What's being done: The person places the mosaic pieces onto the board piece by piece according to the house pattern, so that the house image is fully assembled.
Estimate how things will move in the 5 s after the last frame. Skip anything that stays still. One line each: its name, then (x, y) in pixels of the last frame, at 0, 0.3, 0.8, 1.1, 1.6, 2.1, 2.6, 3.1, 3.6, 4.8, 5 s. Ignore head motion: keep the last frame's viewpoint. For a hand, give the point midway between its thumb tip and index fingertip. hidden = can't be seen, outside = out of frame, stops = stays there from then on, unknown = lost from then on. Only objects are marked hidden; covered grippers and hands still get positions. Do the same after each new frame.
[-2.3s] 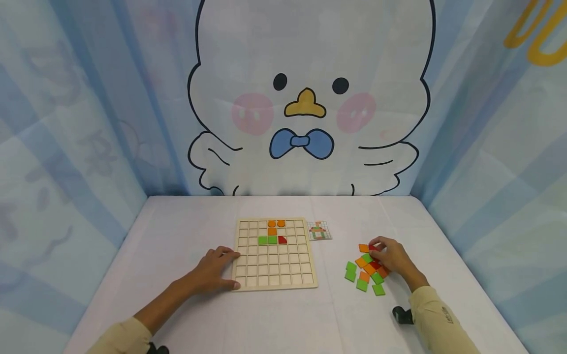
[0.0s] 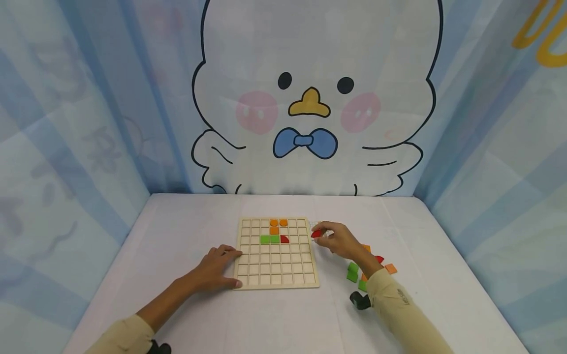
red quarter-circle tile: (317, 234) (301, 238) (274, 237) (262, 237) (256, 237) stops
right hand: (314, 235) (301, 238) (276, 236) (264, 236) (257, 236) (256, 238) (256, 240) (256, 240) (255, 239) (356, 242) (365, 248)

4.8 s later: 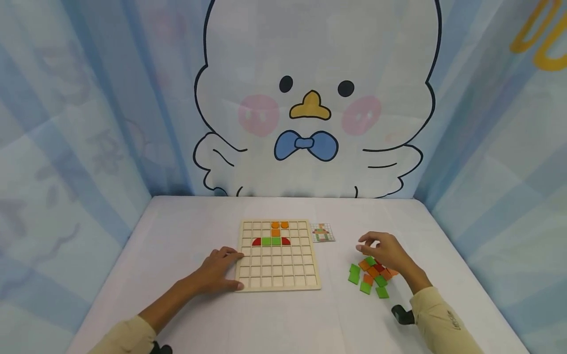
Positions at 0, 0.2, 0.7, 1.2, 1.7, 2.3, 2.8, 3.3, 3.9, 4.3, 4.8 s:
red quarter-circle tile: (379, 261) (379, 261) (379, 261) (379, 261) (379, 261) (381, 262) (384, 261) (385, 257) (355, 245) (343, 242) (320, 247)
right hand: (358, 244) (367, 250) (370, 251) (372, 250) (378, 257) (382, 262) (382, 262) (377, 256) (350, 243) (339, 241) (318, 246)

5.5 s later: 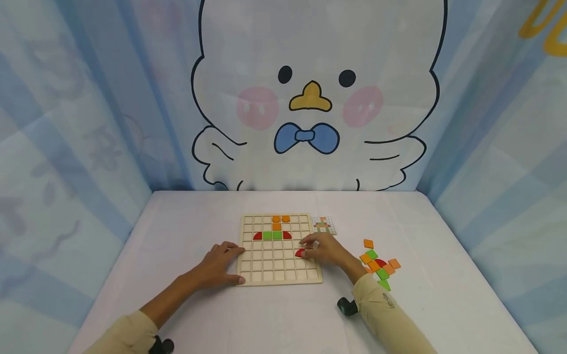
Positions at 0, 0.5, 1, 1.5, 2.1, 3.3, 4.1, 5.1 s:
red quarter-circle tile: (300, 253) (300, 254) (301, 251) (302, 236) (300, 241) stops
right hand: (303, 248) (300, 252) (301, 246) (298, 239) (299, 242) (299, 243) (298, 244) (349, 237)

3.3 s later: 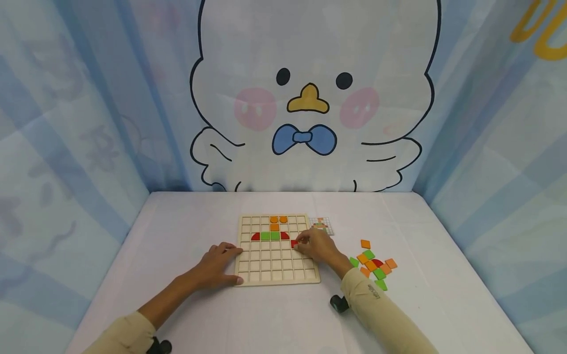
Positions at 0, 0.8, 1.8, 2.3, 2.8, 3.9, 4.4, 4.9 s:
orange square tile: (365, 244) (365, 244) (365, 244) (365, 244) (366, 244) (354, 237) (325, 238) (307, 237)
right hand: (297, 243) (296, 244) (346, 237) (365, 243) (365, 243) (346, 236) (323, 237) (306, 236)

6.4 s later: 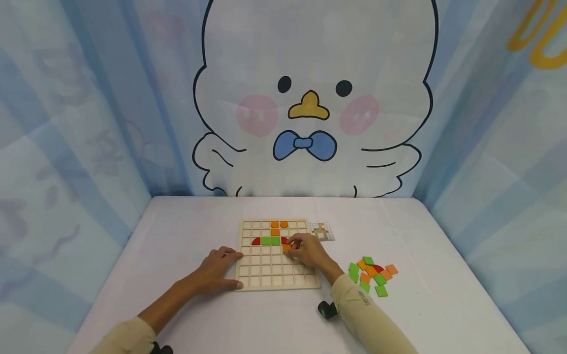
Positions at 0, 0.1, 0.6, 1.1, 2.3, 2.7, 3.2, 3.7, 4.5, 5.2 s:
light orange square tile: (392, 268) (392, 268) (392, 268) (392, 268) (392, 268) (392, 268) (391, 270) (395, 273) (365, 263) (317, 256)
right hand: (288, 247) (288, 248) (288, 248) (287, 249) (359, 250) (388, 267) (386, 270) (391, 273) (359, 262) (313, 256)

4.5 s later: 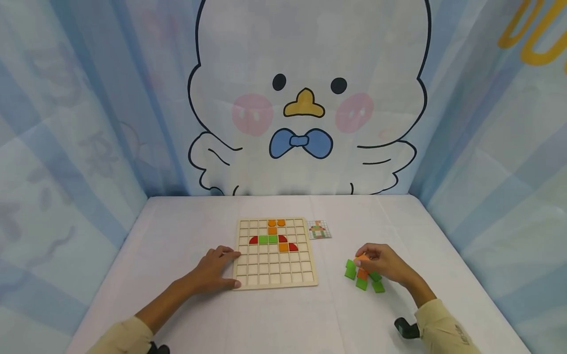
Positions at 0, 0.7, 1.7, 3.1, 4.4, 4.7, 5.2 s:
light orange square tile: (361, 260) (314, 253) (284, 246) (274, 247) stops
right hand: (356, 259) (310, 254) (283, 247) (273, 247) (331, 241) (369, 253) (382, 268)

